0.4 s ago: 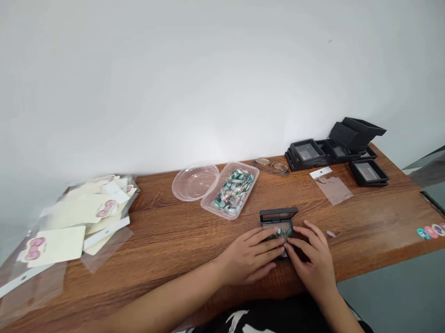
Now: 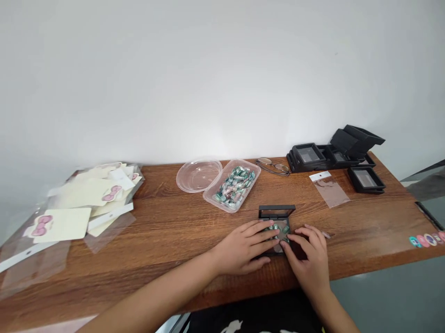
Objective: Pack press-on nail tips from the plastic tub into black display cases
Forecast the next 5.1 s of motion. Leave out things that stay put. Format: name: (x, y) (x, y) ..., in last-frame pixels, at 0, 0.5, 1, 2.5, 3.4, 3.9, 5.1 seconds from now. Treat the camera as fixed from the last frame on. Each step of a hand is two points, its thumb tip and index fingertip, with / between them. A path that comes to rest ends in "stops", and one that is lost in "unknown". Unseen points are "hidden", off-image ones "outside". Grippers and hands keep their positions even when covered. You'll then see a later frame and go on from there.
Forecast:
left hand: (268, 259)/(279, 241) (268, 256)/(272, 237) (267, 255)/(271, 236) (271, 261)/(281, 237) (267, 255)/(269, 244) (264, 253)/(272, 244) (261, 242)/(266, 236)
right hand: (287, 239)/(288, 237) (282, 240)/(282, 237) (284, 236)/(283, 239) (286, 240)/(283, 240) (286, 245)/(283, 243) (278, 240)/(273, 234) (287, 231)/(283, 229)

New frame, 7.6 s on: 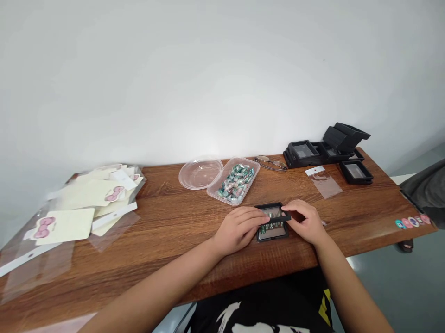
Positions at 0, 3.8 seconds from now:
right hand: (286, 213)/(281, 212) (303, 242)/(300, 211)

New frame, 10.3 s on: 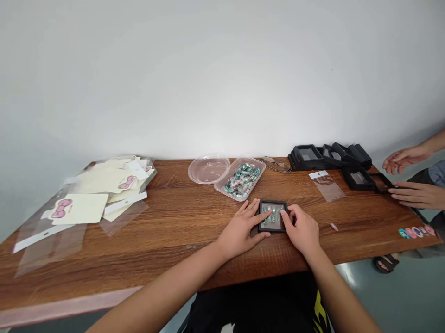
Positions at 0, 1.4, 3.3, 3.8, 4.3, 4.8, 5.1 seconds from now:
black display case with green nail tips: (273, 216) (275, 209) hidden hidden (287, 214) (289, 206) (295, 203)
left hand: (266, 234)/(272, 210) (273, 224)/(270, 220) unknown

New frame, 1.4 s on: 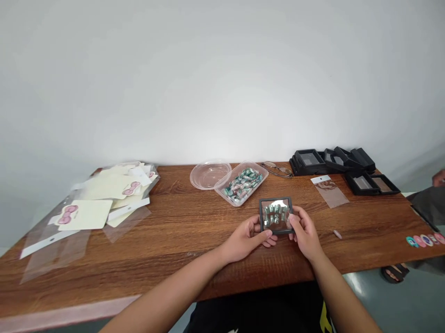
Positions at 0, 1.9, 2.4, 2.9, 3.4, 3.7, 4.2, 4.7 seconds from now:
black display case with green nail tips: (276, 216) hidden hidden (289, 220) (291, 213) (297, 210) (269, 222) (285, 190)

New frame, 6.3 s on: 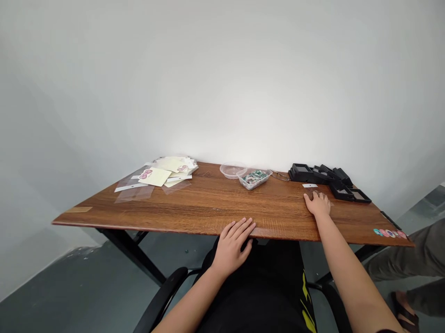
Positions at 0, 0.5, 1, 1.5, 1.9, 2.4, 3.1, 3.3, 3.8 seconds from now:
empty black display case: (301, 169) (301, 169) (301, 169) (301, 169) (300, 169) (293, 168) (271, 207) (270, 210) (266, 213)
small clear plastic bag with white header: (314, 191) (302, 193) (301, 193) (298, 190) stops
left hand: (248, 238)/(257, 223) (249, 237)/(256, 224) (249, 238)/(256, 224) (251, 228)/(253, 225) (251, 228)/(255, 219) (250, 229)/(256, 219) (264, 215)/(265, 213) (265, 212)/(262, 214) (269, 228)/(262, 203)
right hand: (308, 195)/(313, 190) (300, 198)/(302, 193) (300, 197)/(302, 192) (304, 186)/(304, 182) (298, 174)/(299, 169) (298, 170)/(295, 167) (274, 193)/(275, 197) (274, 197)/(274, 201) (273, 207)/(266, 212)

